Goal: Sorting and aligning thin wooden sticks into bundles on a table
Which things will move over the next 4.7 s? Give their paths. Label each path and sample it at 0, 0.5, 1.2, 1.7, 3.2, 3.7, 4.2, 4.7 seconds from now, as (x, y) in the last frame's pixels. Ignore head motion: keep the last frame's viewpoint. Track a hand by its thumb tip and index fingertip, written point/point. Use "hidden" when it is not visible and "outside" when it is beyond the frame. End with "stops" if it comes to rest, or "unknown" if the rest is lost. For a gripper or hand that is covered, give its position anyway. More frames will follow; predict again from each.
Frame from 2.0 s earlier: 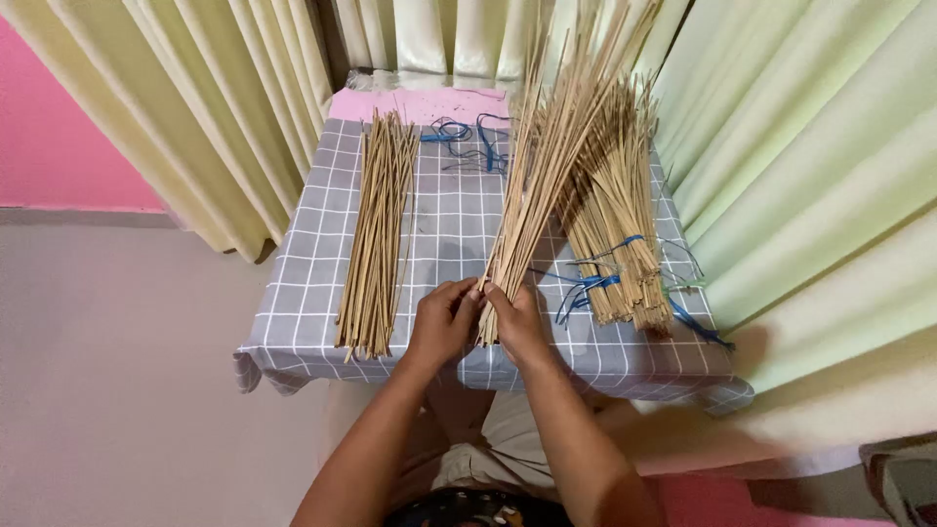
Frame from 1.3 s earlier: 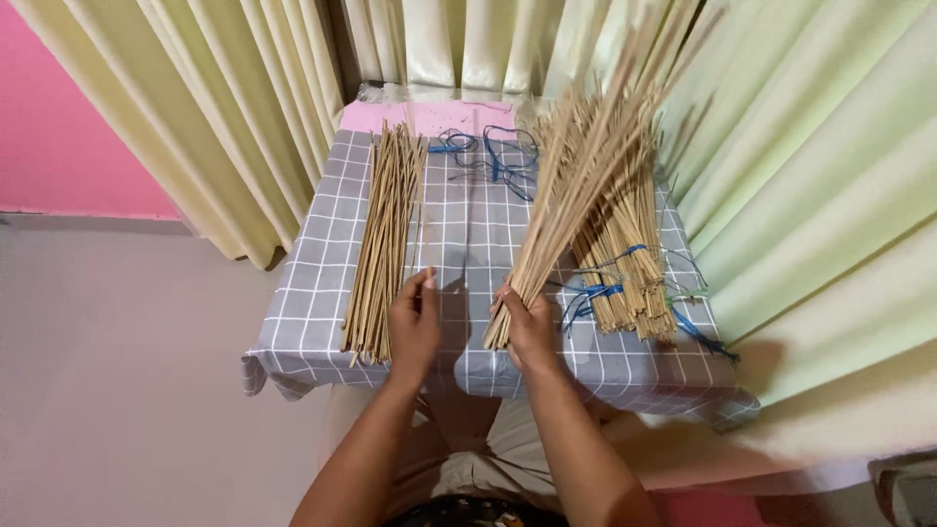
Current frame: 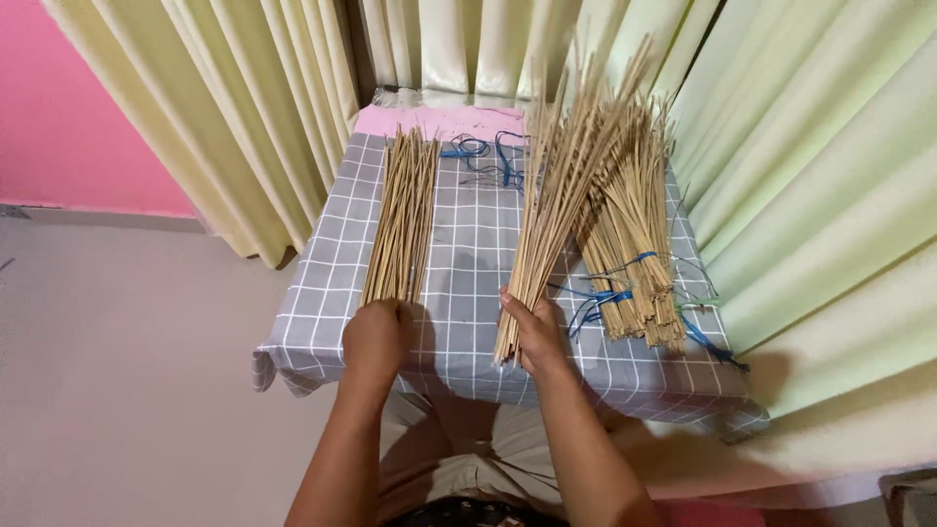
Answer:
fanned bunch of thin wooden sticks: (553, 205) (545, 205) (554, 204) (555, 205) (555, 204) (558, 213) (534, 179) (551, 204)
left hand: (402, 316)/(398, 319) (483, 339)/(486, 340) (408, 301)/(406, 299) (382, 293)/(380, 292) (412, 303)/(410, 303) (396, 308)/(397, 311) (472, 338)/(474, 336) (393, 315)/(383, 319)
right hand: (504, 296)/(505, 291) (497, 301)/(500, 297) (499, 299)/(501, 292) (498, 299)/(500, 293) (495, 299)/(496, 290) (499, 297)/(498, 290) (484, 307)/(484, 295) (499, 299)/(496, 292)

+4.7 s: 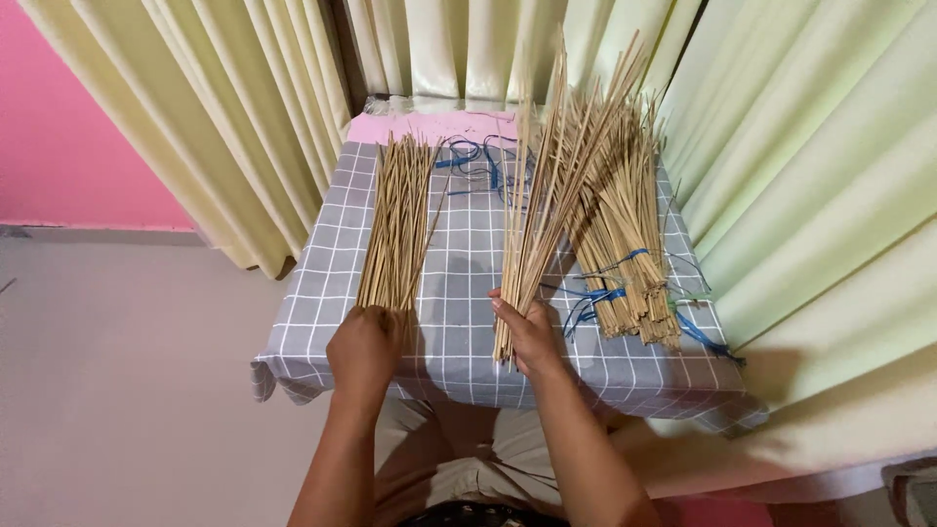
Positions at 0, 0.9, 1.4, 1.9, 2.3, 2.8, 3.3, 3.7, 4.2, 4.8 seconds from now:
fanned bunch of thin wooden sticks: (545, 208) (540, 206) (532, 205) (545, 203) (549, 204) (551, 207) (549, 210) (523, 180) (547, 193) (545, 194)
left hand: (392, 320)/(383, 324) (397, 311)/(377, 281) (497, 344)/(494, 340) (462, 333)/(465, 334) (381, 305)/(378, 306) (378, 312)/(376, 318) (386, 307)/(380, 312) (468, 340)/(473, 340) (380, 305)/(380, 318) (372, 311)/(370, 325)
right hand: (497, 302)/(494, 295) (488, 306)/(489, 297) (492, 304)/(489, 298) (489, 308)/(488, 308) (495, 303)/(494, 305) (492, 303)/(494, 304) (490, 307)/(489, 303) (477, 313)/(475, 307) (492, 304)/(488, 303) (490, 305)/(487, 305)

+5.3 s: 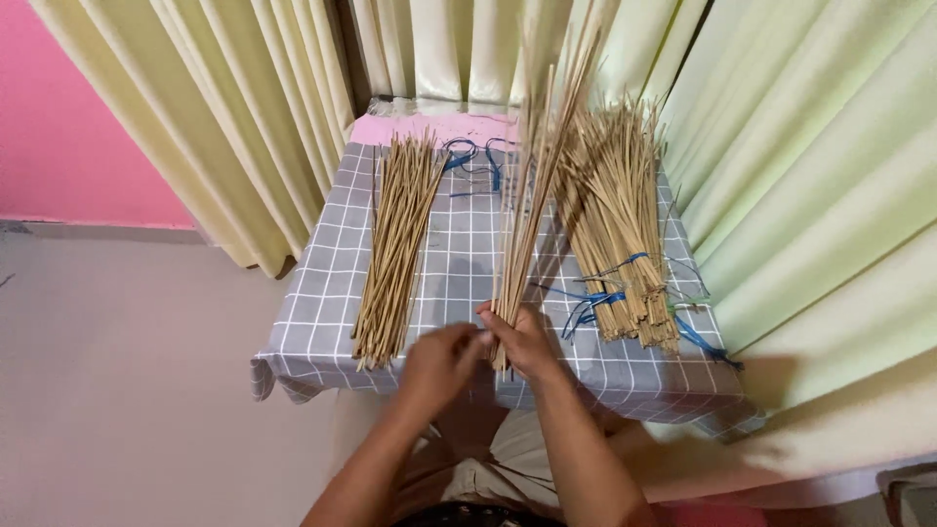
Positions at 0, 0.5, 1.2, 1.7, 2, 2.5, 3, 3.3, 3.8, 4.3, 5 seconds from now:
fanned bunch of thin wooden sticks: (529, 198) (530, 194) (545, 206) (546, 207) (546, 205) (528, 195) (546, 205) (542, 203) (536, 198) (545, 207) (537, 213)
left hand: (477, 347)/(478, 336) (465, 337)/(468, 337) (386, 312)/(392, 323) (369, 303)/(373, 314) (365, 314)/(361, 321) (485, 358)/(480, 351) (382, 316)/(374, 322) (384, 329)/(374, 325) (477, 347)/(486, 350) (390, 315)/(392, 323) (465, 339)/(462, 338)

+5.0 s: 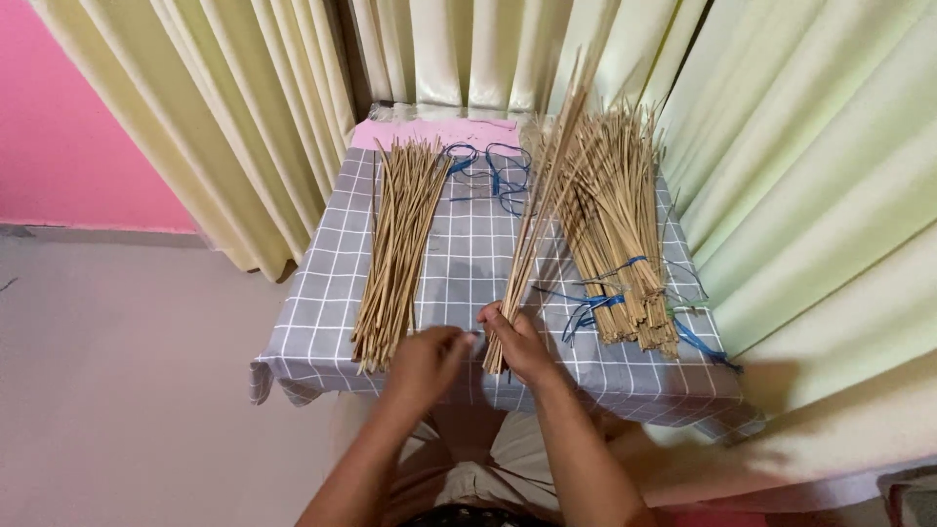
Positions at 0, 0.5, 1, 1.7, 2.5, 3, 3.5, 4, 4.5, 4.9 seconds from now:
fanned bunch of thin wooden sticks: (536, 217) (545, 211) (545, 208) (547, 211) (528, 202) (501, 235) (503, 222) (516, 213) (542, 219) (549, 216)
left hand: (464, 342)/(461, 341) (428, 325)/(434, 322) (384, 326)/(373, 320) (421, 333)/(420, 329) (496, 357)/(499, 352) (481, 357)/(488, 360) (486, 350)/(481, 366) (438, 321)/(452, 335) (482, 356)/(480, 347) (419, 315)/(421, 317)
right hand: (493, 307)/(484, 318) (497, 309)/(482, 305) (495, 310)/(483, 308) (495, 311)/(484, 309) (496, 308)/(475, 315) (482, 313)/(476, 341) (479, 327)/(479, 342) (485, 323)/(482, 336) (482, 324)/(474, 318) (498, 308)/(481, 314)

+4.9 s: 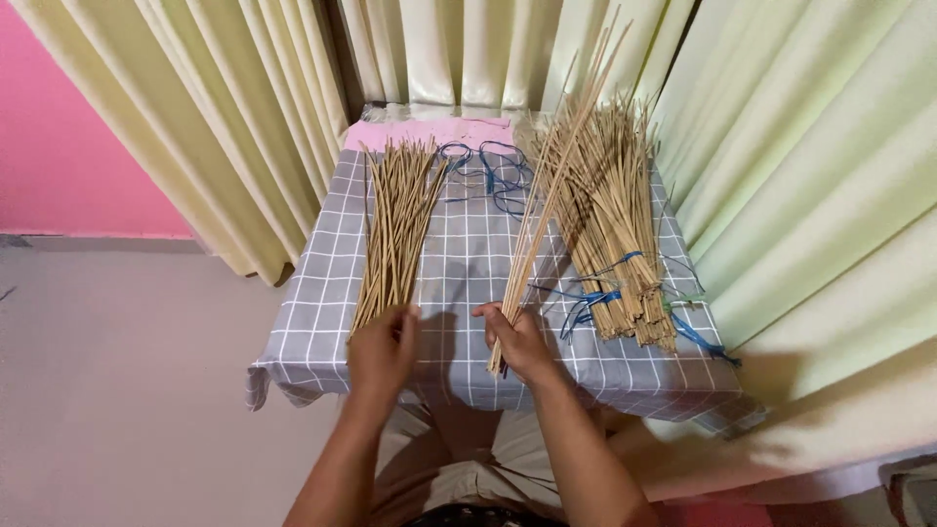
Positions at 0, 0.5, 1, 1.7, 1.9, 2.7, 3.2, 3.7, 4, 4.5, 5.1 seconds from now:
fanned bunch of thin wooden sticks: (540, 212) (537, 214) (538, 218) (535, 216) (532, 218) (523, 212) (529, 224) (525, 222) (528, 222) (515, 213) (530, 219)
left hand: (412, 314)/(414, 316) (405, 310)/(377, 284) (482, 355)/(482, 338) (393, 316)/(390, 309) (407, 320)/(404, 314) (434, 321)/(439, 318) (462, 338)/(461, 334) (436, 334)/(440, 332) (400, 316)/(396, 317) (495, 373)/(493, 364) (410, 312)/(404, 313)

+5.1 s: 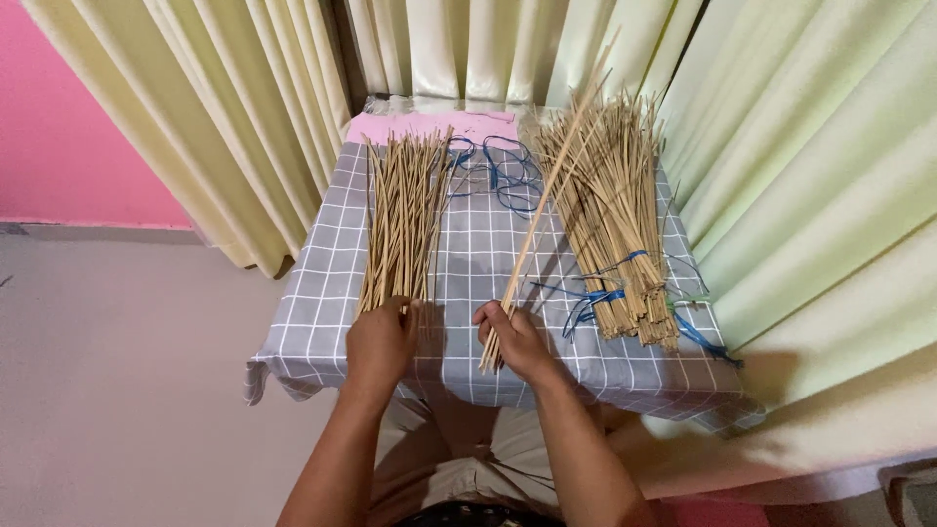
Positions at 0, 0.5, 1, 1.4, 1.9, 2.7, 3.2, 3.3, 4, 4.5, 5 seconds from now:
fanned bunch of thin wooden sticks: (536, 217) (538, 214) (521, 224) (521, 230) (525, 230) (485, 242) (482, 237) (473, 232) hidden hidden hidden
left hand: (414, 309)/(408, 310) (488, 352)/(481, 326) (414, 316)/(412, 305) (488, 357)/(491, 342) (439, 326)/(446, 328) (431, 326)/(431, 319) (361, 319)/(358, 320) (348, 305)/(345, 307) (381, 241)/(362, 236) (390, 250)/(365, 240) (390, 241)/(356, 230)
right hand: (495, 303)/(479, 325) (496, 300)/(481, 325) (502, 298)/(476, 310) (497, 301)/(468, 308) (504, 299)/(480, 314) (506, 295)/(486, 297) (499, 293)/(486, 291) (485, 298)/(474, 291) (408, 242)/(431, 245) (409, 250)/(426, 234) (626, 254)/(648, 227)

